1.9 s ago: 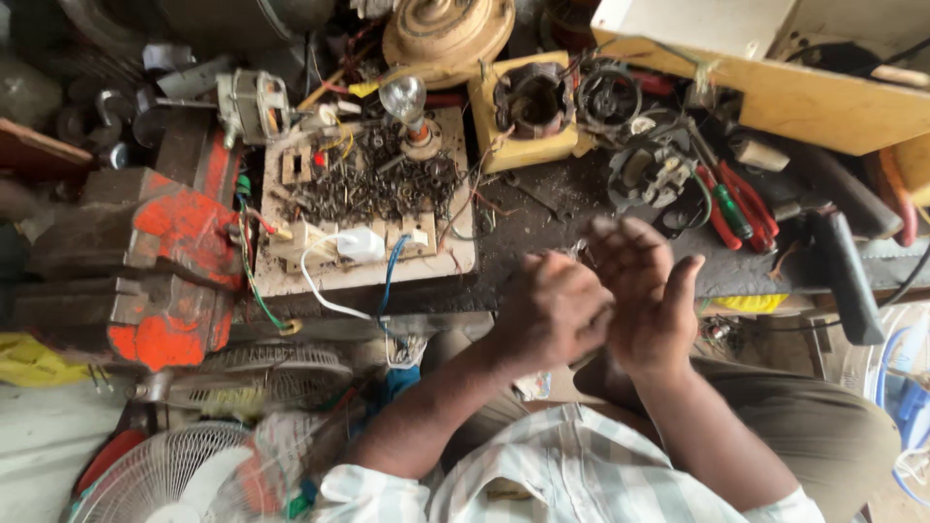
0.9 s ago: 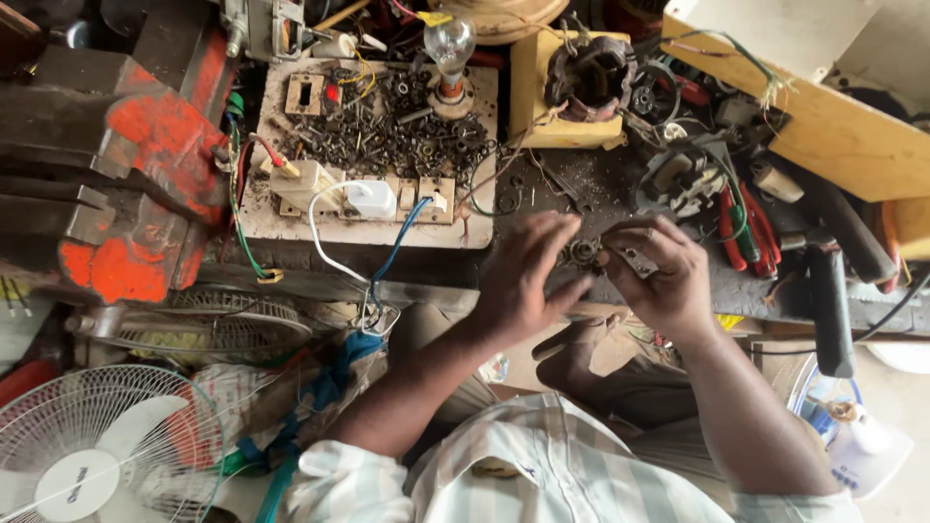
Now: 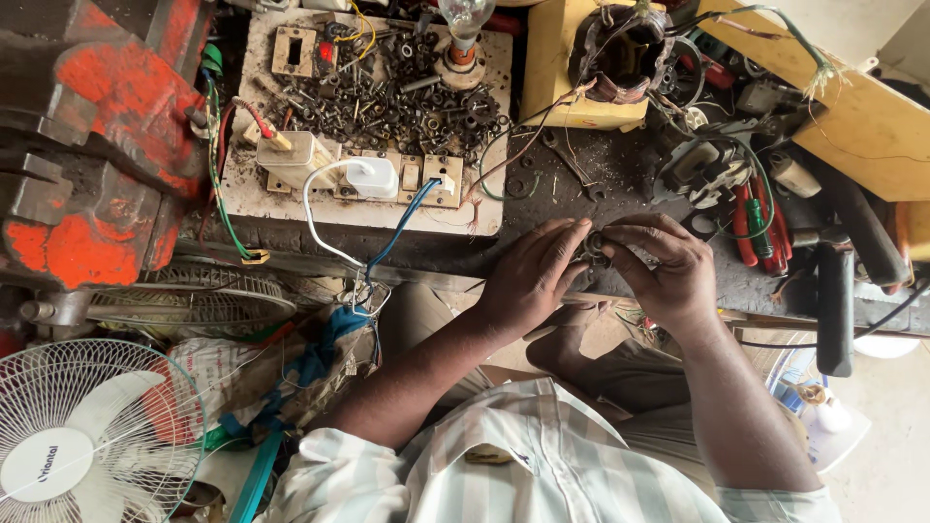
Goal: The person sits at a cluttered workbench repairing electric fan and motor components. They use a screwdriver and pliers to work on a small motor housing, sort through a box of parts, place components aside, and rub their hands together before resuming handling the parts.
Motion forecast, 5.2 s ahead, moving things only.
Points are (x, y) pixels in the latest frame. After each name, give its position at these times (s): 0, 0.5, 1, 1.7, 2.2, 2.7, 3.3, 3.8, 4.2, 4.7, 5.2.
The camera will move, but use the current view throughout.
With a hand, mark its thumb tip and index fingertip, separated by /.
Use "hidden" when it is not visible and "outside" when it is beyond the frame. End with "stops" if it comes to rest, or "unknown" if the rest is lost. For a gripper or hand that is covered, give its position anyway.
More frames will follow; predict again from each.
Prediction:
small metal motor end bracket: (596, 247) (584, 246) (555, 210) (557, 206) (584, 236) (569, 234) (574, 237) (576, 239) (574, 236) (573, 237) (565, 241)
left hand: (584, 266)/(586, 219) (568, 266)/(569, 219) (535, 233)/(527, 191) (543, 233)/(523, 182) (566, 249)/(567, 193) (524, 265)/(580, 248) (549, 253)/(587, 249) (569, 253)/(594, 247) (567, 252)/(590, 245) (562, 253)/(575, 248) (546, 258)/(565, 242)
right hand: (605, 251)/(609, 232) (615, 258)/(624, 248) (582, 278)/(595, 261) (571, 247)/(565, 225) (639, 241)/(651, 229) (603, 234)/(616, 210) (599, 239)/(611, 208) (601, 237)/(613, 220) (599, 239)/(610, 223) (632, 242)/(644, 227) (629, 270)/(639, 252)

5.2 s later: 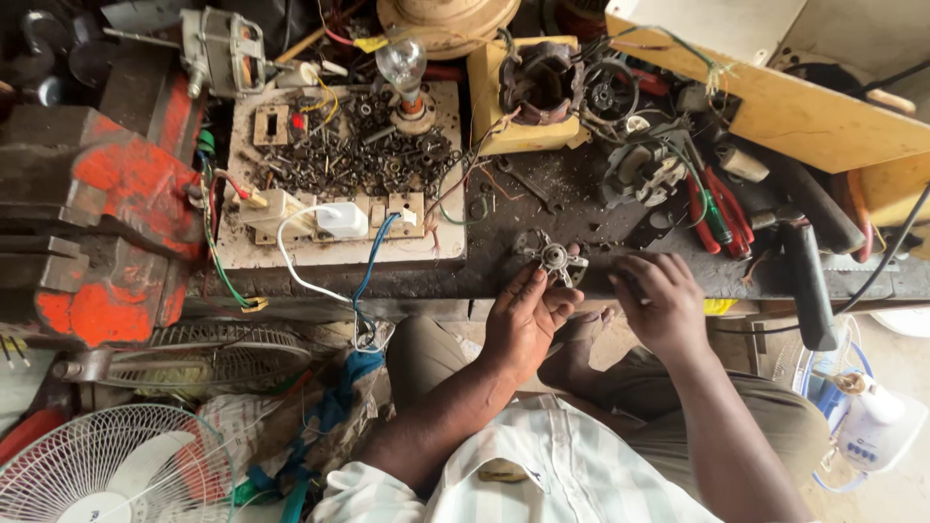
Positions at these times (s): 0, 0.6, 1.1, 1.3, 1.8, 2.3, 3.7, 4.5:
left hand: (536, 276)/(553, 259) (543, 270)/(554, 270) (553, 266)/(574, 254) (552, 267)/(574, 257) (552, 263)/(570, 252) (555, 264)/(571, 257) (523, 250)/(535, 225) (530, 251)/(543, 225)
right hand: (618, 277)/(624, 258) (606, 247)/(601, 230) (582, 245)/(587, 231) (582, 246)/(584, 233) (576, 248)/(575, 230) (571, 248)/(570, 230) (573, 251)/(562, 238) (577, 253)/(574, 229)

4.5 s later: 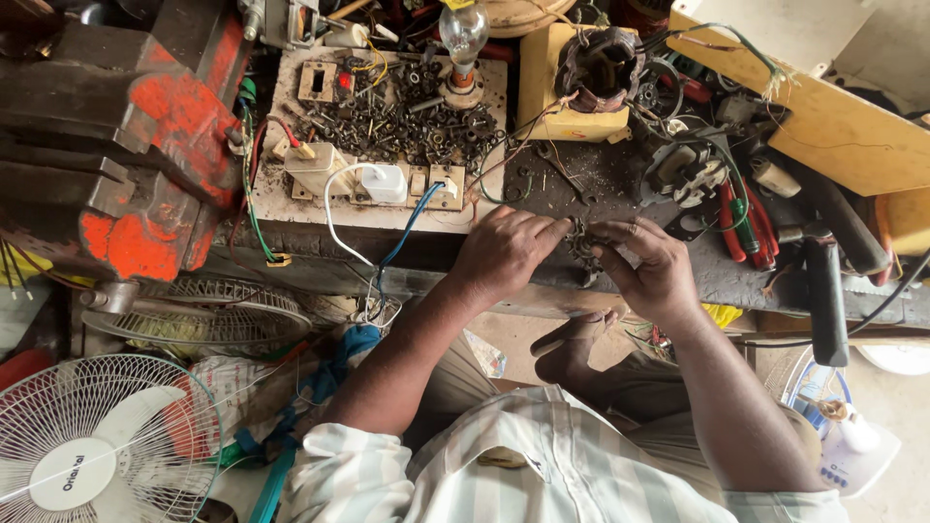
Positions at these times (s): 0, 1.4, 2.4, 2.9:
left hand: (548, 244)/(563, 219) (396, 119)/(412, 115) (370, 134)/(368, 137) (384, 140)/(385, 145)
right hand: (595, 251)/(596, 227) (586, 236)/(592, 224) (563, 247)/(569, 233) (595, 256)/(599, 248)

